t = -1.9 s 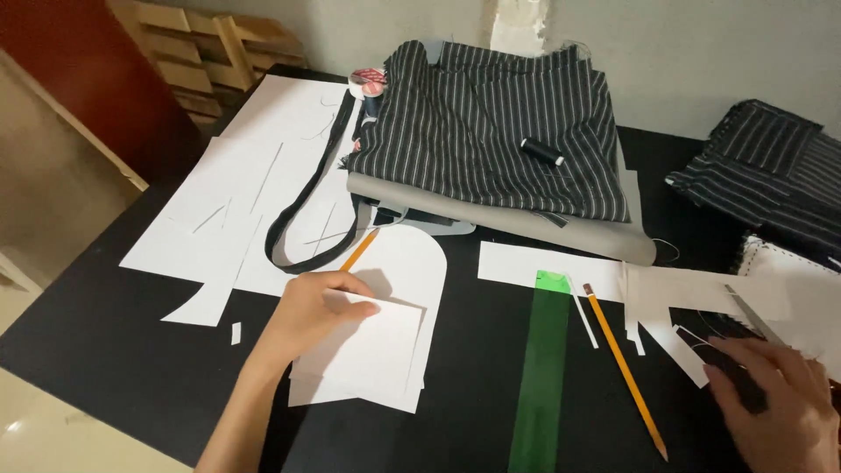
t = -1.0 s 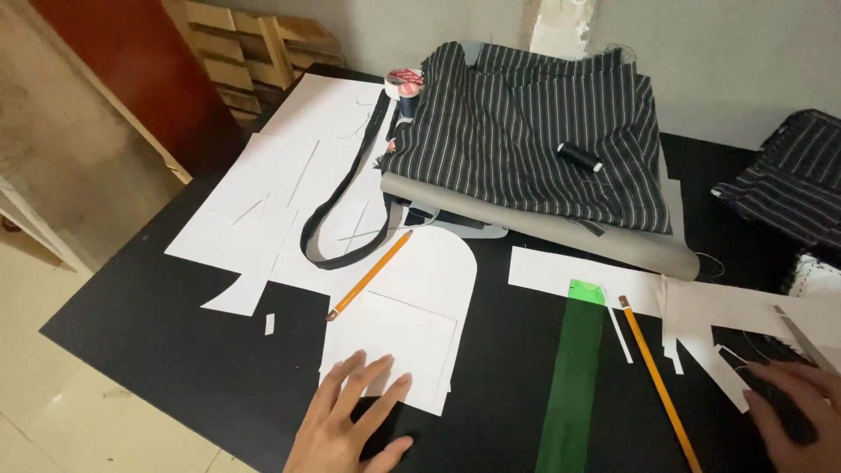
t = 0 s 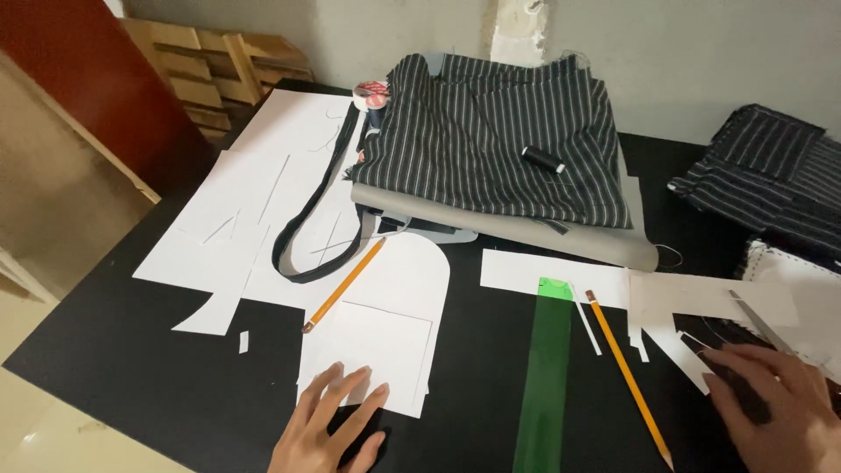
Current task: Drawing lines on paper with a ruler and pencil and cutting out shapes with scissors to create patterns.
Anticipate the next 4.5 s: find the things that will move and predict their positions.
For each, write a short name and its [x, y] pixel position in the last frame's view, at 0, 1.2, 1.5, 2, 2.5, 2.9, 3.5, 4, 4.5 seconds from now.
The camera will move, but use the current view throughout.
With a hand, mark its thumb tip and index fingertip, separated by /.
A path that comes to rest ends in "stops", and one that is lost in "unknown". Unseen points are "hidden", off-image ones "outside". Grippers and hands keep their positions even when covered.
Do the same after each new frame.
yellow pencil: [344, 285] [358, 275] [435, 315] [344, 239] [347, 209] [346, 204] [336, 190] stops
yellow pencil: [629, 380] [629, 380] [629, 380] [629, 380] [629, 380] [629, 380] [629, 380] [783, 330] [807, 348]
thin straight paper sliver: [587, 325] [587, 325] [587, 325] [587, 325] [587, 325] [587, 325] [587, 325] [587, 325] [563, 313]
left hand: [382, 429]/[386, 389] [326, 318]/[325, 308] [425, 362]/[423, 358] [291, 280]/[284, 269] [345, 196]/[331, 185] [317, 243]/[312, 249] [318, 224]/[309, 211] [559, 424]/[551, 429] [541, 328]/[524, 303]
right hand: [711, 374]/[710, 346] [698, 378]/[692, 360] [689, 383]/[682, 363] [671, 383]/[665, 363] [668, 378]/[665, 365] [631, 391]/[630, 373] [607, 394]/[629, 370] [760, 373]/[759, 358] [693, 380]/[711, 358]

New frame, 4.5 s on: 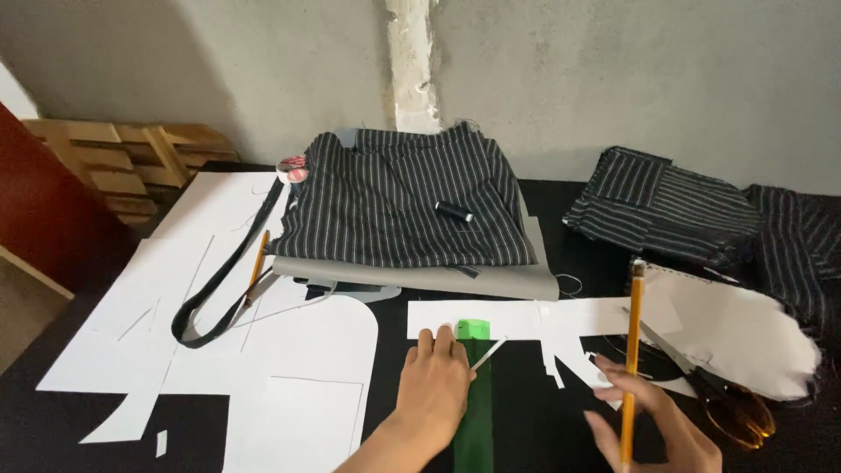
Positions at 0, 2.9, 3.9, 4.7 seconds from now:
yellow pencil: [632, 364] hidden [602, 361] [616, 370]
green transparent ruler: [476, 405] [476, 405] [517, 393] [543, 414]
thin straight paper sliver: [486, 356] [406, 300] stops
left hand: [470, 374]/[452, 352] [513, 383]/[508, 364] [483, 411]/[516, 384] [502, 469]/[493, 415]

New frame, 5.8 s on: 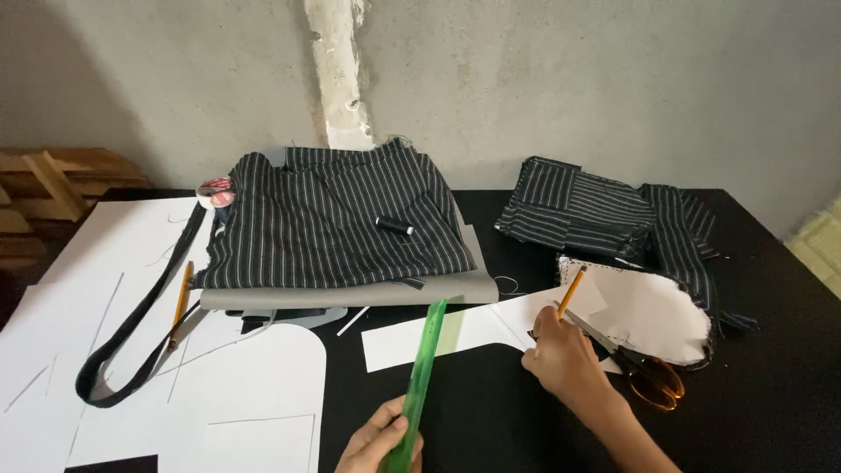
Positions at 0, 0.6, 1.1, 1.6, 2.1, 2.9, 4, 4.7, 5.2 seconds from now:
yellow pencil: [565, 302] [567, 310] [569, 315] outside [582, 328] [542, 303] outside [569, 368] [651, 355]
green transparent ruler: [419, 388] [416, 392] [417, 392] [422, 393] [432, 403] [429, 403] [380, 374] [381, 394] [379, 391]
bunch of white paper scraps: [523, 339] [535, 371] [539, 363] [815, 360] [781, 350] stops
left hand: [403, 420]/[422, 395] [404, 418]/[421, 398] [405, 421]/[420, 400] [410, 425]/[423, 404] [422, 431]/[431, 403] [418, 428]/[426, 401] [380, 405]/[378, 365] [370, 388]/[386, 366] [368, 388]/[388, 368]
right hand: [535, 352]/[538, 339] [530, 367]/[539, 348] [547, 360]/[559, 350] [810, 352]/outside [526, 383]/[551, 366] [508, 352]/[513, 339] [792, 342]/[810, 343] [548, 433]/[551, 423] [637, 398]/[642, 385]

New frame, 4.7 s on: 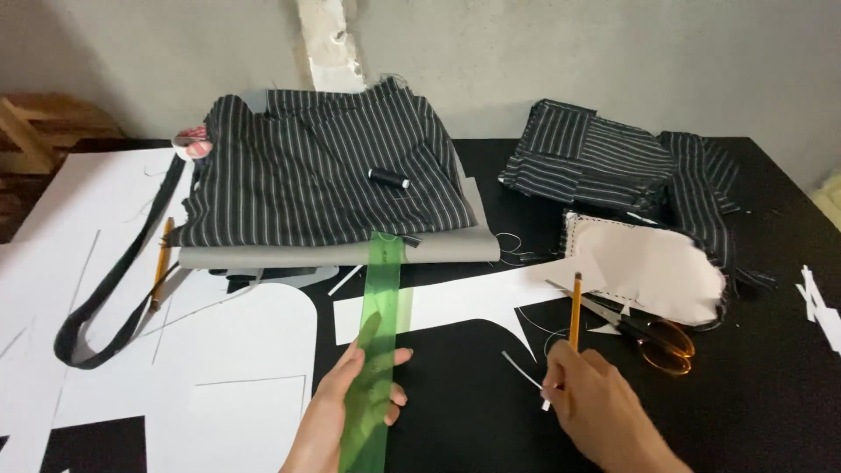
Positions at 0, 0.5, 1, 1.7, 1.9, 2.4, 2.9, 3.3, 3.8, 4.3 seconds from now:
yellow pencil: [574, 328] [663, 315] [614, 304] [549, 288] [672, 221] [830, 257] [540, 243] outside [628, 269] [590, 272]
green transparent ruler: [374, 355] [372, 352] [377, 354] [380, 357] [377, 351] [387, 349] stops
left hand: [361, 349]/[380, 325] [359, 350]/[381, 329] [364, 351]/[385, 328] [367, 354]/[387, 329] [364, 356]/[384, 333] [373, 354]/[393, 334] stops
right hand: [548, 393]/[552, 384] [644, 359]/[650, 346] unknown

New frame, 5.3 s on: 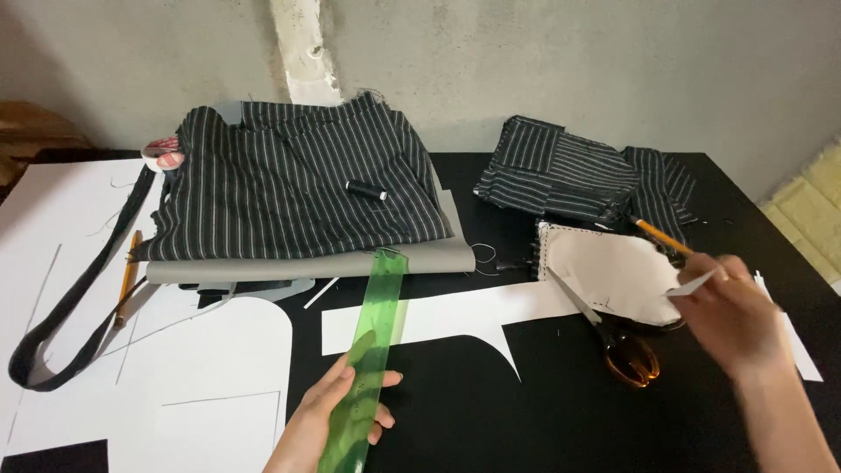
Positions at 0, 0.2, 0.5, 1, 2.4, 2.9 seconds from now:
yellow pencil: [677, 246] [778, 254] [832, 305] [662, 283] [630, 278] [640, 345]
green transparent ruler: [368, 363] [367, 362] [370, 354] [373, 350] [371, 356] [256, 334]
long white paper offcut with a curved spike: [460, 314] [460, 314] [460, 314] [460, 314] [455, 329] [450, 336]
scissors with amber handles: [605, 328] [605, 328] [605, 328] [597, 321] [590, 391] [590, 391]
triangular paper scrap: [691, 285] [747, 304] [759, 349] stops
left hand: [351, 368]/[372, 346] [351, 369]/[371, 347] [352, 368]/[371, 347] [354, 368]/[371, 344] [355, 369]/[374, 343] [232, 332]/[269, 305]
right hand: [719, 279]/[729, 287] [768, 281]/[789, 291] [753, 315]/[780, 320] [597, 340]/[622, 335] [573, 315]/[607, 312] [587, 391]/[600, 368]

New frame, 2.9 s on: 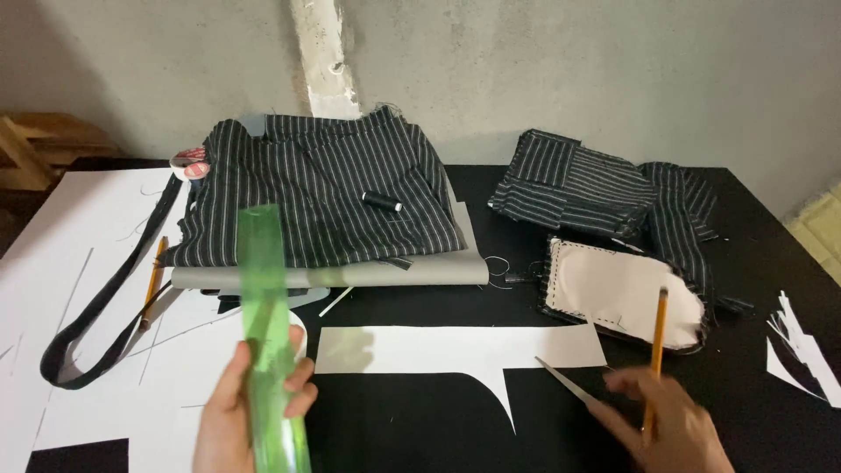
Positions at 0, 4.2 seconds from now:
yellow pencil: [654, 364] [738, 189]
green transparent ruler: [269, 342] [370, 440]
left hand: [247, 339]/[283, 313] [462, 418]/[444, 429]
right hand: [599, 410]/[612, 387] [642, 222]/[666, 233]

